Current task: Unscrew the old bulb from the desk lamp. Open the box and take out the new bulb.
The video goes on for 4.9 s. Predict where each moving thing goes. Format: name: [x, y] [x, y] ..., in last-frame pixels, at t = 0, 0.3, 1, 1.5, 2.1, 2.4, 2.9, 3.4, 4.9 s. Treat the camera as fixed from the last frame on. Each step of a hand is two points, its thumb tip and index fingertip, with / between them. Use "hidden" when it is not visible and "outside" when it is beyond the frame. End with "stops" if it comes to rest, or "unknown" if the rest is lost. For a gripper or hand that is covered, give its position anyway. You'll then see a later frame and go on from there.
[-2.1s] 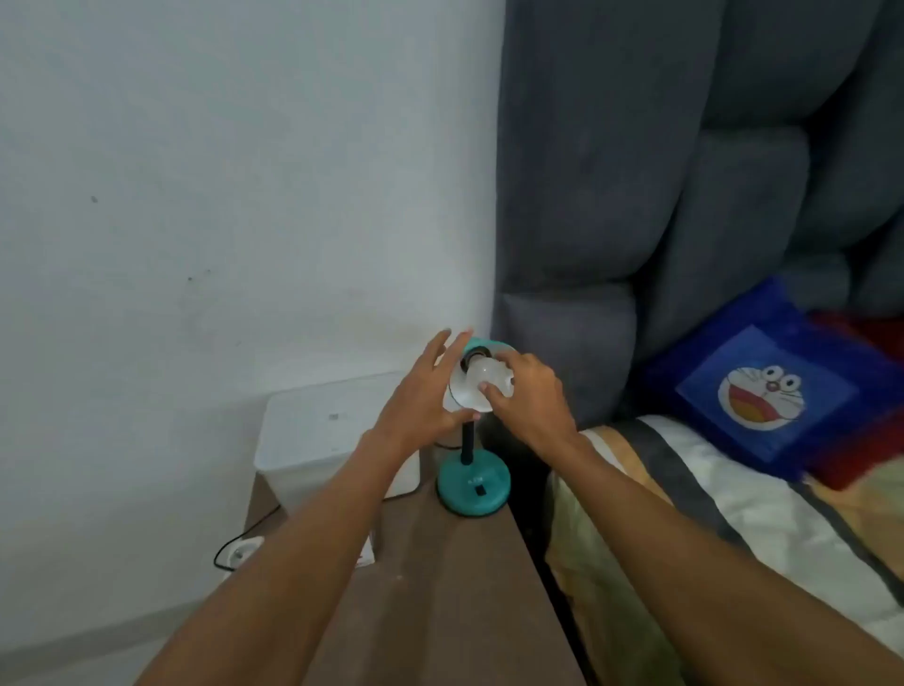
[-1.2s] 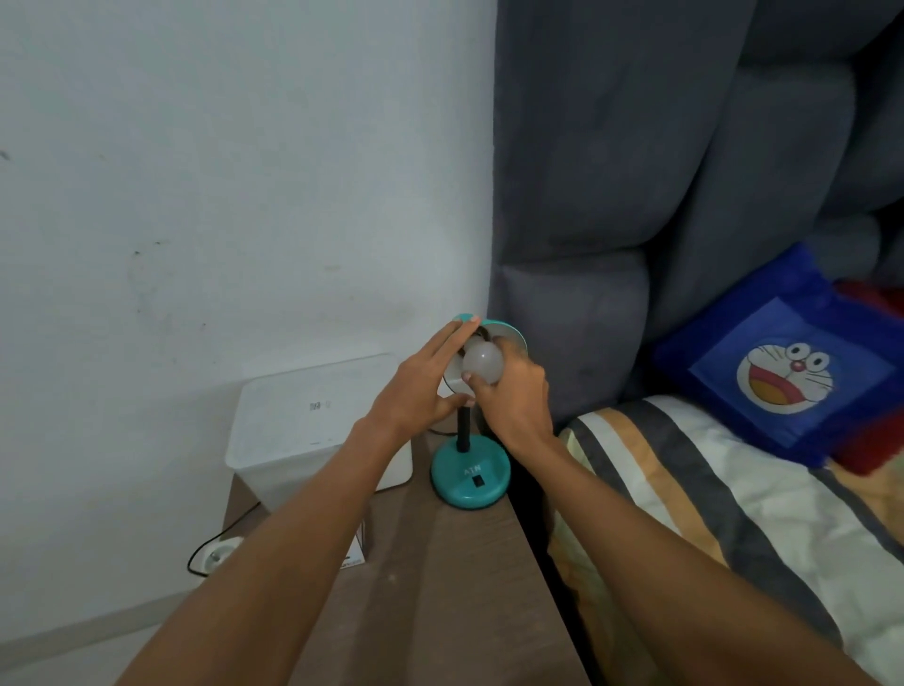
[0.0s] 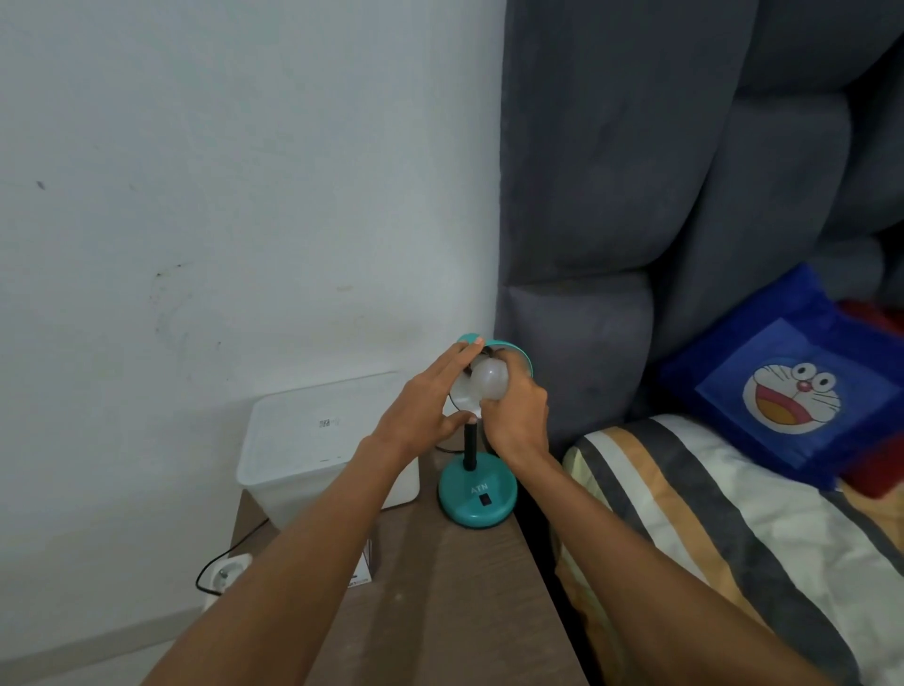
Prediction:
white light bulb with stepped neck: [487, 375] [486, 378] [486, 377] [488, 378] [487, 377] [486, 379] [497, 384] [472, 447] hidden
purple and white bulb carton: [362, 569] [362, 569] [362, 569] [362, 569] [362, 569] [362, 569] [362, 569] [362, 569] [342, 548]
left hand: [477, 416]/[478, 337] [477, 414]/[478, 338] [478, 412]/[475, 339] [476, 413]/[476, 338] [473, 415]/[473, 339] [475, 417]/[474, 339] [472, 418]/[476, 340] [417, 468]/[394, 401] [359, 563]/[327, 506]
right hand: [490, 391]/[492, 355] [474, 387]/[493, 352] [477, 397]/[495, 354] [473, 395]/[499, 354] [472, 389]/[499, 356] [481, 399]/[484, 356] [484, 400]/[508, 361] [469, 474]/[489, 425] [346, 533]/[338, 513]

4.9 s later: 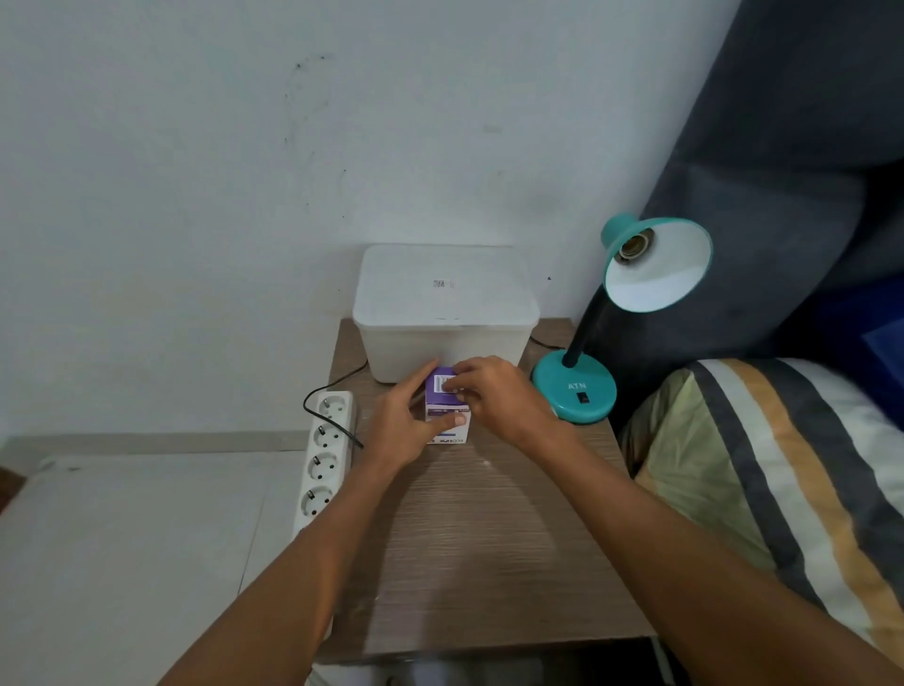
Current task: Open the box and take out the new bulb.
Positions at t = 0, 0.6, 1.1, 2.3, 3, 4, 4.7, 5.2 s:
smooth white LED bulb: hidden hidden [456, 399] hidden [453, 376] [495, 414] [502, 438] [509, 417]
purple and white bulb carton: [446, 406] [447, 404] [451, 401] [449, 407] [447, 404] [451, 401] [453, 403] [446, 386]
left hand: [465, 423]/[435, 365] [467, 421]/[439, 363] [465, 419]/[431, 347] [461, 426]/[435, 352] [461, 424]/[433, 352] [468, 431]/[423, 348] [465, 426]/[441, 363] [452, 406]/[438, 353]
right hand: [456, 392]/[448, 373] [454, 397]/[448, 383] [475, 332]/[485, 325] [441, 393]/[438, 393] [445, 382]/[445, 369] [488, 341]/[482, 340] [464, 399]/[466, 384] [497, 376]/[498, 369]

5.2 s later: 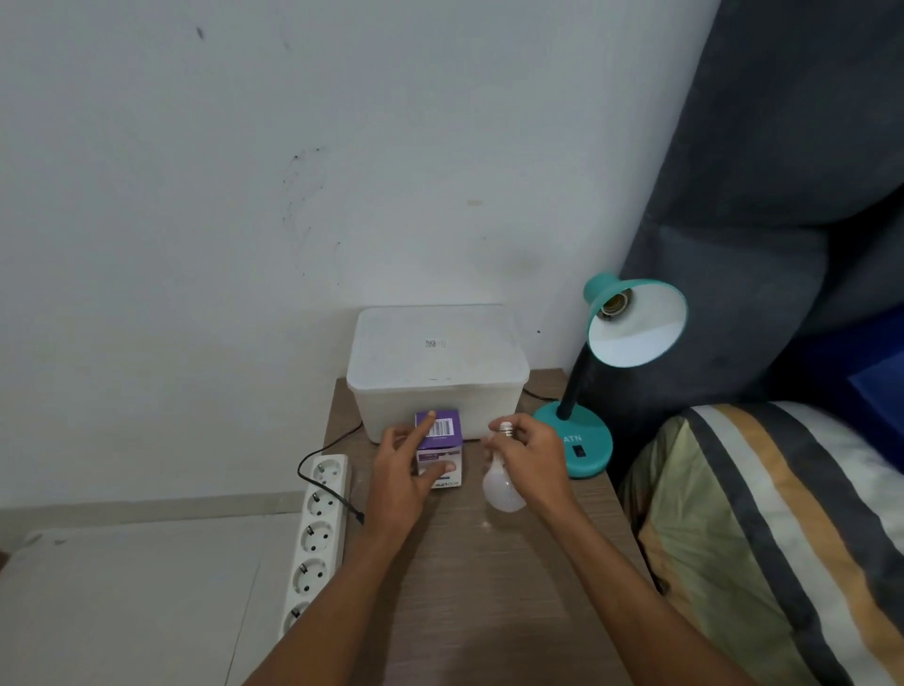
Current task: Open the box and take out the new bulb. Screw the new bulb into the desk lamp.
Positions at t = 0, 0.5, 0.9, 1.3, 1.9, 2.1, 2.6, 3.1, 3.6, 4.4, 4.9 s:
smooth white LED bulb: [503, 478] [552, 459] [656, 364] [658, 332] [640, 332] [636, 330] [639, 324] [643, 325] [641, 325] [631, 325] [634, 321]
left hand: [446, 467]/[430, 413] [455, 467]/[420, 403] [584, 414]/[569, 321] [615, 375]/[635, 277] [620, 362]/[634, 279] stops
right hand: [489, 436]/[490, 428] [553, 425]/[556, 413] [662, 339]/[658, 328] [641, 346]/[671, 314] [628, 349]/[651, 311] [631, 347]/[657, 307] [623, 335]/[662, 311] [638, 321]/[662, 303] [651, 310]/[668, 312] [673, 313]/[666, 331] [660, 310]/[672, 324]

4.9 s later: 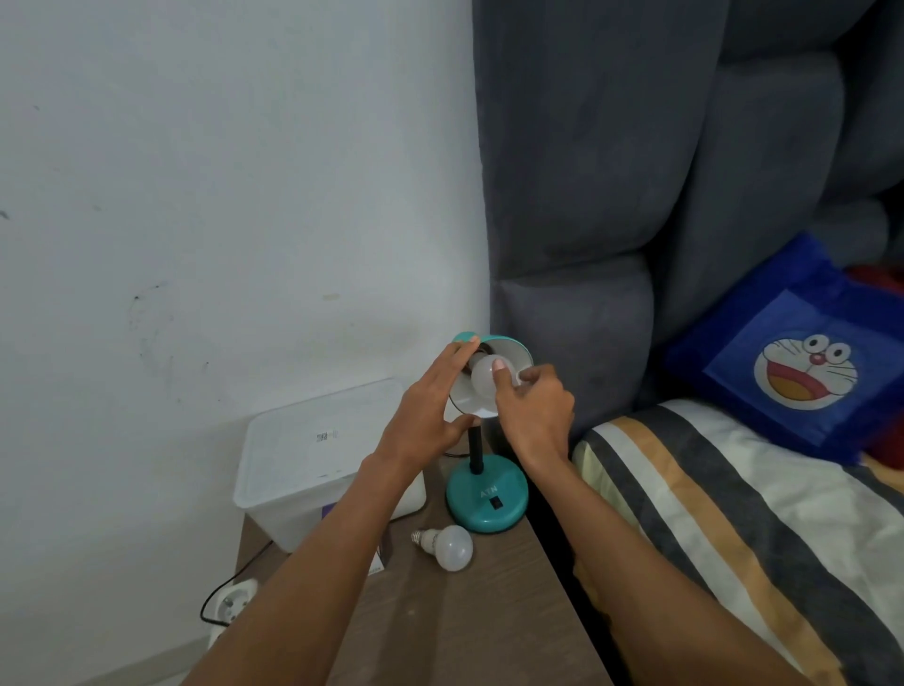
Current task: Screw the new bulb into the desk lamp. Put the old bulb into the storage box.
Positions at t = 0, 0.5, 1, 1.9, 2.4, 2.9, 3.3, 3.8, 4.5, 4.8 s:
left hand: [484, 415]/[473, 339] [482, 414]/[473, 339] [482, 412]/[473, 338] [482, 414]/[472, 338] [480, 411]/[473, 337] [477, 415]/[471, 339] [483, 420]/[455, 328] [324, 471]/[261, 427] [311, 485]/[257, 451] [300, 513]/[227, 452]
right hand: [503, 362]/[523, 369] [494, 358]/[514, 377] [498, 357]/[508, 391] [489, 360]/[514, 369] [485, 364]/[506, 368] [502, 368]/[506, 368] [465, 350]/[470, 340] [348, 448]/[391, 396] [339, 474]/[396, 401] [334, 499]/[394, 406]

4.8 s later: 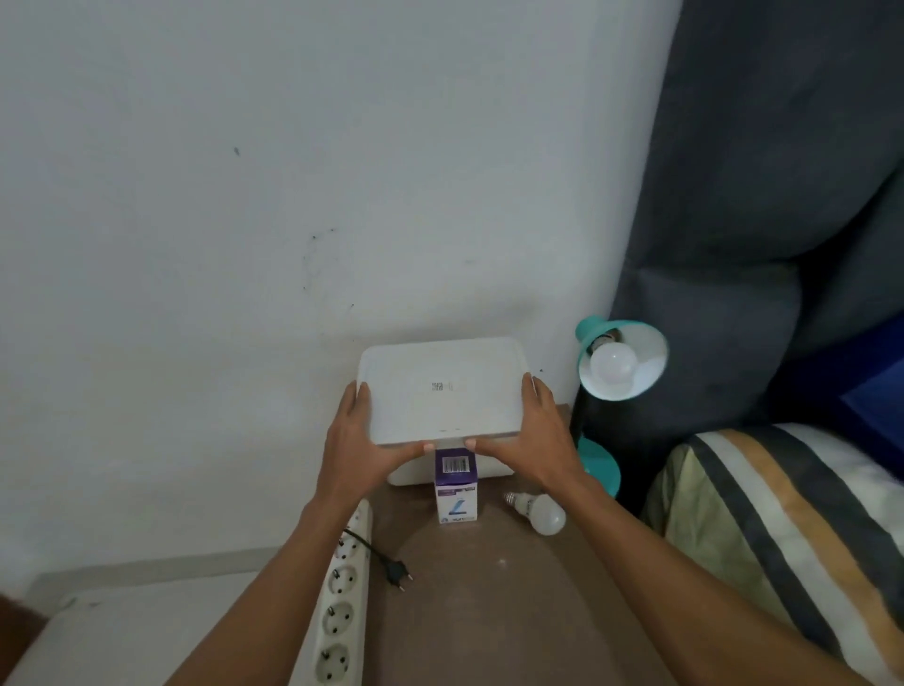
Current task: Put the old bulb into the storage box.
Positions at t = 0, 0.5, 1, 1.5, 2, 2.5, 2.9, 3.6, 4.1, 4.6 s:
white light bulb with stepped neck: [540, 511] [540, 511] [540, 511] [540, 511] [531, 509] [502, 402] [449, 402] [458, 418] stops
white storage box lid: [442, 389] [479, 573] [487, 659] [490, 656] [490, 656] [490, 656] [490, 656] [490, 656] [493, 653] [496, 637]
left hand: [438, 446]/[376, 383] [483, 681]/[376, 566] outside/[386, 654] [452, 560]/[376, 513] [422, 419]/[368, 399] [422, 421]/[373, 400] [421, 423]/[374, 401] [434, 470]/[359, 441] [470, 653]/[389, 599] [483, 683]/[395, 611]
right hand: [465, 441]/[521, 371] [514, 683]/[579, 555] outside/[600, 638] [538, 586]/[564, 534] [529, 524]/[541, 484] [499, 424]/[517, 388] [449, 409]/[458, 380] [501, 420]/[501, 401] [569, 634]/[571, 597] [570, 651]/[581, 596]

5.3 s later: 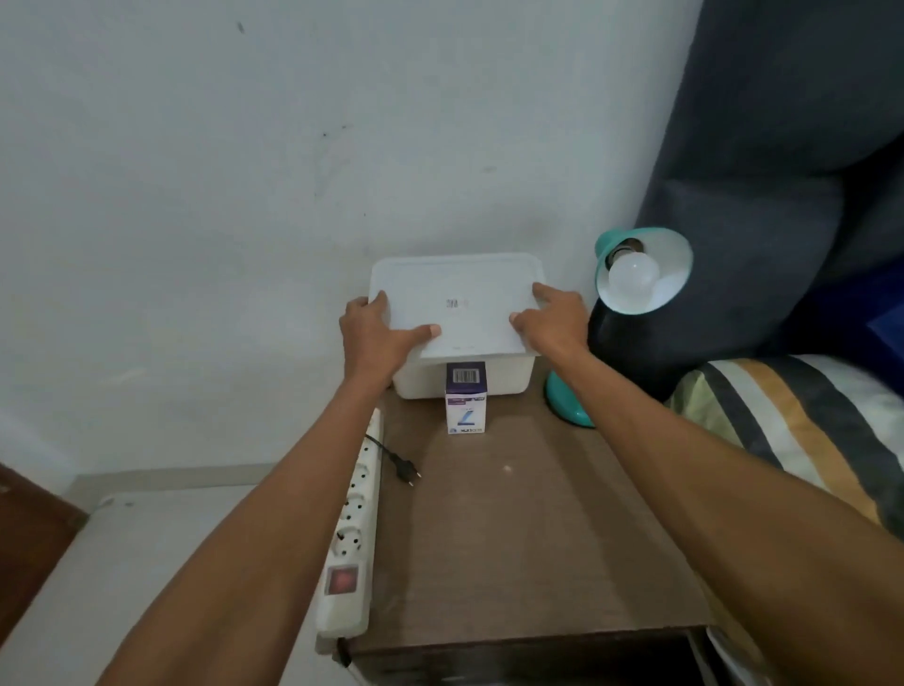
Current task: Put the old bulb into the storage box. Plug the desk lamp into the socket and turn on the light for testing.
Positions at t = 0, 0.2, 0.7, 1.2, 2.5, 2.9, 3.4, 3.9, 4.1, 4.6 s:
black lamp plug with cord: [405, 470] [405, 470] [405, 470] [405, 470] [350, 442] [348, 445] [355, 445] stops
left hand: [440, 327]/[380, 302] [439, 313]/[405, 307] [439, 315]/[398, 312] [383, 382]/[348, 360] [381, 499]/[341, 445] [379, 499]/[342, 445] [379, 499]/[342, 445] [380, 500]/[346, 444] [385, 500]/[348, 444] [509, 505]/[489, 456]
right hand: [516, 314]/[539, 288] [506, 297]/[527, 275] [506, 308]/[527, 288] [436, 337]/[433, 322] [351, 441]/[353, 434] [348, 442]/[349, 441] [357, 446]/[358, 443] [352, 445]/[355, 444] [370, 449]/[370, 441] [557, 471]/[559, 454]

